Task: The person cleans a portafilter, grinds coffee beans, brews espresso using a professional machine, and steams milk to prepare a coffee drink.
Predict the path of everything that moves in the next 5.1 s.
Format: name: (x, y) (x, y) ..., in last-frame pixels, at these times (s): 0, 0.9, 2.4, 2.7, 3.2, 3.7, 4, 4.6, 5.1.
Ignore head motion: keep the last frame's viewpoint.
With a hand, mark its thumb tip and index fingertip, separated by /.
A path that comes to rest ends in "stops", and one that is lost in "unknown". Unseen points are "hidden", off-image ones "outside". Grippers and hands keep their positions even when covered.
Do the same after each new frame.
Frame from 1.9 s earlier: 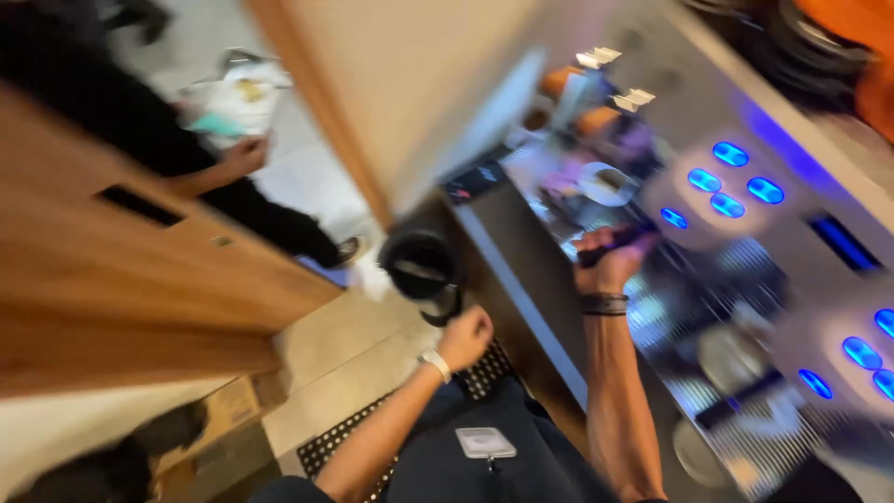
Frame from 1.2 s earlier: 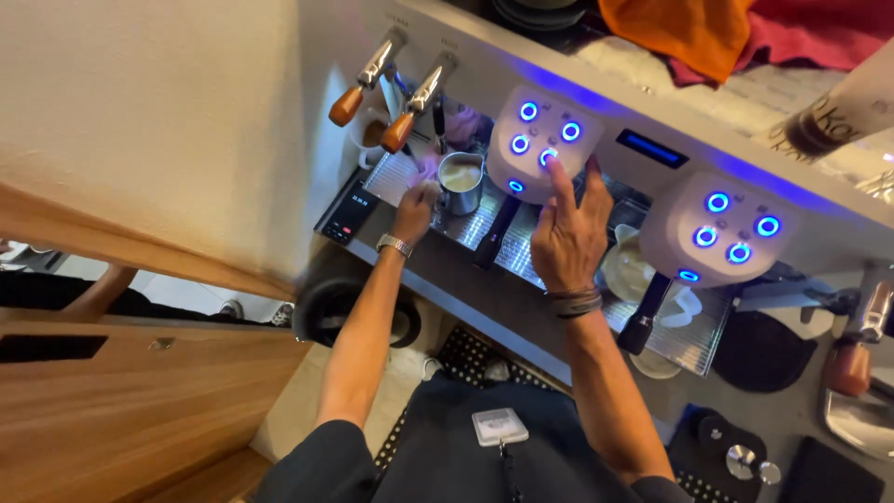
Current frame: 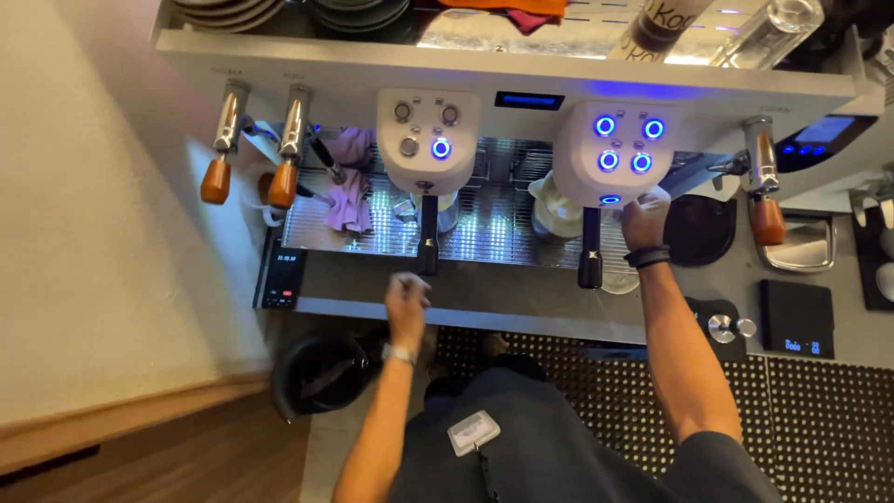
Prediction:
black-handled portafilter: (591, 245) hidden (503, 266) (514, 271) (426, 354) (341, 373) (338, 387) (606, 428) outside
clear plastic measuring jug: (566, 207) (662, 206) (676, 220) stops
left hand: (420, 282)/(420, 288) (654, 197)/(653, 166) (629, 187)/(655, 172) (607, 201)/(657, 173) (546, 381)/(552, 356) outside/(365, 494) outside/(354, 501) (517, 476)/(519, 467) (613, 356)/(594, 349)
right hand: (627, 188)/(621, 188) (727, 204)/(729, 205) (488, 277)/(498, 290) (495, 284)/(509, 299) (442, 352)/(432, 373) (342, 387)/(355, 370) (341, 401)/(353, 384) (586, 438)/(586, 439) outside/(749, 502)

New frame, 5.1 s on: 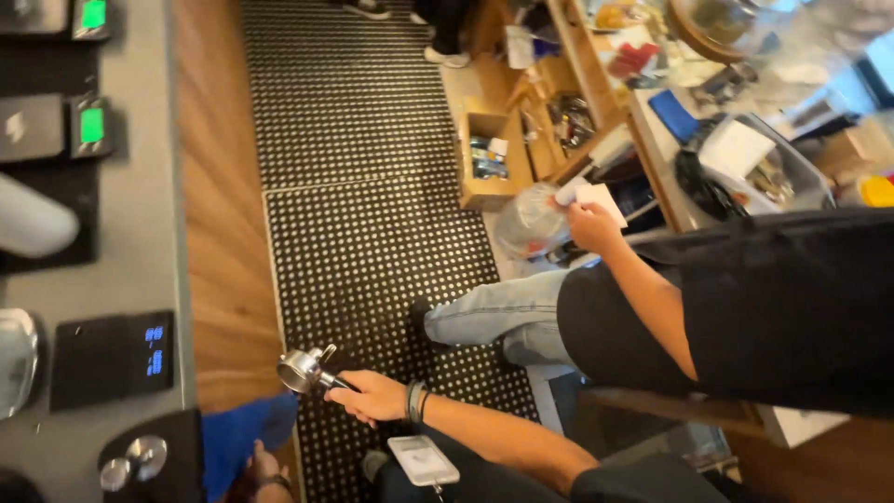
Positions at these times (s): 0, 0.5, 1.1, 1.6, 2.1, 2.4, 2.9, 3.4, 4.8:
black-handled portafilter: (326, 379) (331, 410) (338, 433) (332, 443) (340, 443) (335, 453) (327, 417) (335, 401) (351, 411)
blue cloth: (246, 436) (245, 441) (269, 475) (227, 492) (251, 465) (239, 484) (262, 429) (228, 462) (244, 441)
left hand: (253, 438)/(253, 452) (284, 454)/(264, 475) (274, 487)/(271, 484) (309, 472)/(236, 451) (265, 484)/(260, 492) (270, 477)/(257, 480) (282, 452)/(268, 456) (311, 429)/(287, 410) (330, 442)/(288, 407)
right hand: (331, 391)/(327, 401) (336, 423)/(328, 435) (347, 442)/(340, 465) (321, 456)/(334, 449) (340, 442)/(348, 465) (331, 455)/(342, 471) (334, 425)/(343, 435) (344, 418)/(358, 409) (349, 421)/(359, 433)

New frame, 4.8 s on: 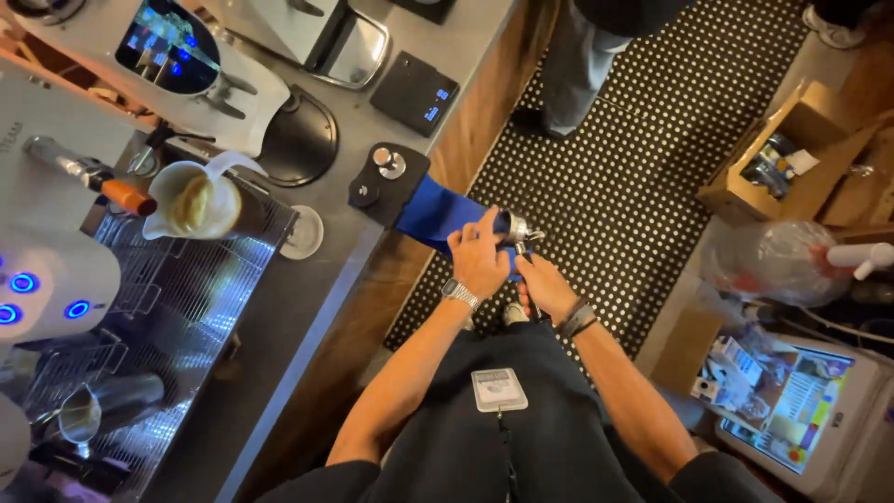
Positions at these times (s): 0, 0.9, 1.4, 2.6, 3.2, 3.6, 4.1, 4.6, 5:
black-handled portafilter: (521, 251) (525, 203) (423, 131) (346, 46) (388, 21) (355, 58) (300, 122) stops
clear plastic measuring jug: (196, 201) (196, 201) (196, 201) (196, 201) (196, 201) (196, 201) (196, 201) (185, 190) (173, 201)
blue cloth: (440, 217) (457, 223) (426, 217) stops
left hand: (499, 255)/(494, 209) (453, 245)/(430, 204) (438, 181)/(440, 179) (403, 96)/(388, 114) (412, 73)/(387, 65) (395, 166)/(396, 161) (195, 427)/(192, 420) (90, 437)/(87, 432) (100, 426)/(94, 423)
right hand: (516, 256)/(513, 271) (524, 217)/(527, 230) (449, 170)/(455, 176) (452, 129)/(462, 143) (469, 92)/(446, 53) (470, 92)/(467, 41) (294, 151)/(305, 164) (212, 127)/(229, 131) (213, 148)/(210, 143)

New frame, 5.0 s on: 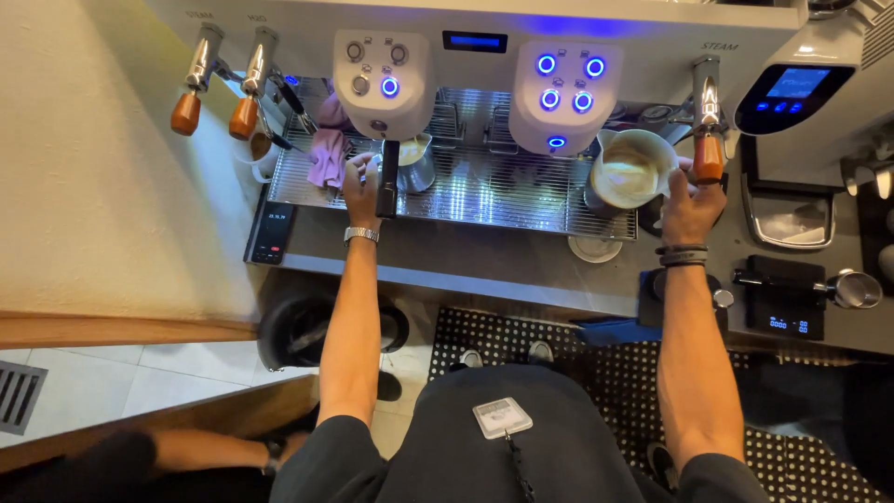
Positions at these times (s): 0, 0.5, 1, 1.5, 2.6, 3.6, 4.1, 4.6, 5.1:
clear plastic measuring jug: (631, 172) (631, 173) (630, 173) (631, 173) (629, 175) (574, 195) (497, 230) (500, 269) (498, 267)
right hand: (674, 172)/(674, 166) (677, 176)/(677, 160) (678, 177)/(675, 168) (676, 176)/(672, 172) (679, 178)/(673, 173) (619, 186)/(619, 176) (538, 221)/(537, 207) (535, 271)/(537, 257) (534, 269)/(536, 256)

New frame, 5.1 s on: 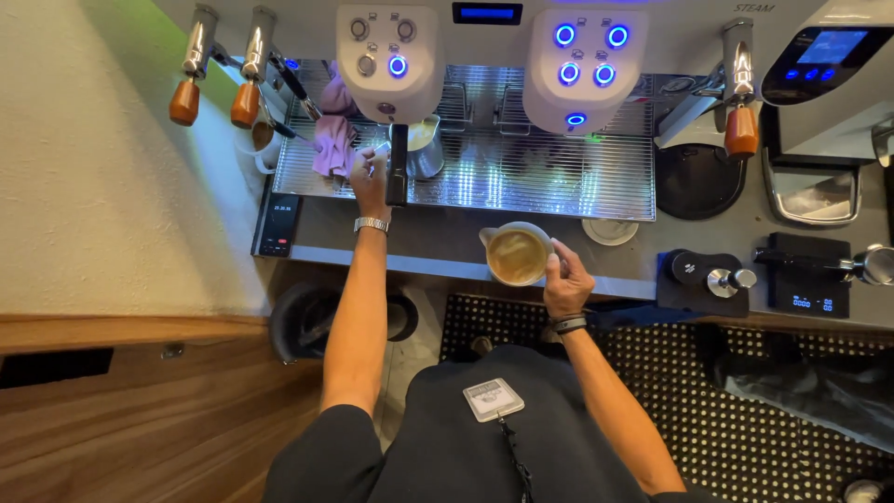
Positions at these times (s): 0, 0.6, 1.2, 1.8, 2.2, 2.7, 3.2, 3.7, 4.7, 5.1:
small steel pitcher: (423, 147) (423, 147) (422, 147) (474, 187) (558, 249) (608, 243) (638, 239) (632, 237) (586, 193) (543, 150)
clear plastic measuring jug: (517, 253) (519, 254) (517, 254) (557, 254) (594, 262) (610, 262) (619, 258) (621, 259) (623, 261) (634, 264)
left hand: (375, 153)/(381, 152) (384, 148)/(386, 157) (390, 158)/(397, 173) (444, 199)/(443, 223) (531, 238)/(511, 252) (581, 234)/(555, 240) (617, 225)/(592, 228) (624, 232)/(600, 231) (545, 196)/(544, 216) (511, 153)/(507, 159)
right hand: (553, 254)/(555, 241) (554, 256)/(555, 243) (552, 252)/(553, 240) (598, 260)/(604, 247) (635, 271)/(640, 259) (660, 275)/(663, 263) (693, 286)/(682, 265) (698, 286)/(687, 265) (697, 283)/(687, 264) (706, 295)/(706, 271)

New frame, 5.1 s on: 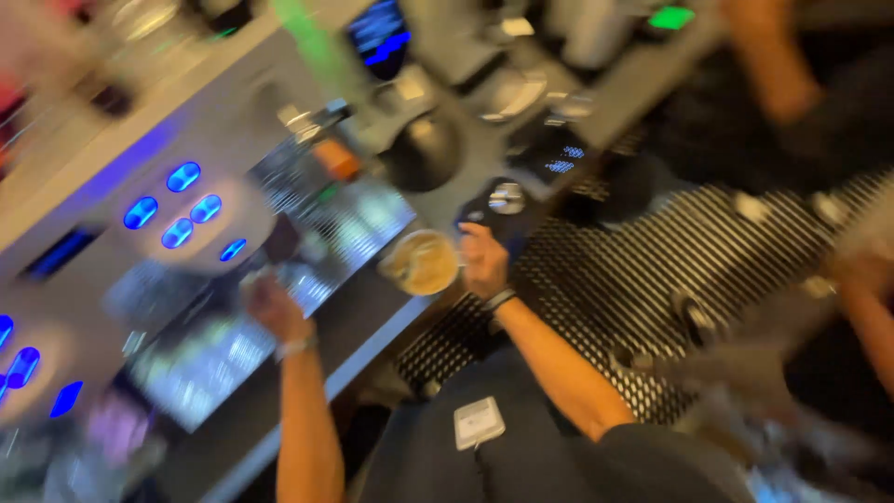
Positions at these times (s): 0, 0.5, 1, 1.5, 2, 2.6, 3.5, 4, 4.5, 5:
black-handled portafilter: (548, 123) (548, 123) (548, 123) (548, 123) (548, 123) (548, 123) (534, 97) (416, 110) (413, 121) (482, 129)
small steel pitcher: (286, 245) (304, 238) stops
left hand: (265, 270)/(270, 275) (260, 256)/(280, 259) (277, 261)/(287, 277) (306, 354)/(311, 341) (439, 401)/(434, 406) (596, 312)/(577, 288) (536, 119)/(518, 111) (434, 116)/(423, 118) (435, 103)/(391, 134) (488, 376)/(474, 277)
right hand: (475, 243)/(461, 227) (461, 378)/(461, 372) (504, 367)/(510, 367) (411, 363)/(410, 354) (465, 374)/(477, 370) (434, 92)/(404, 45) (626, 258)/(617, 264) (572, 267)/(561, 267) (573, 310)/(566, 306) (470, 367)/(455, 317)

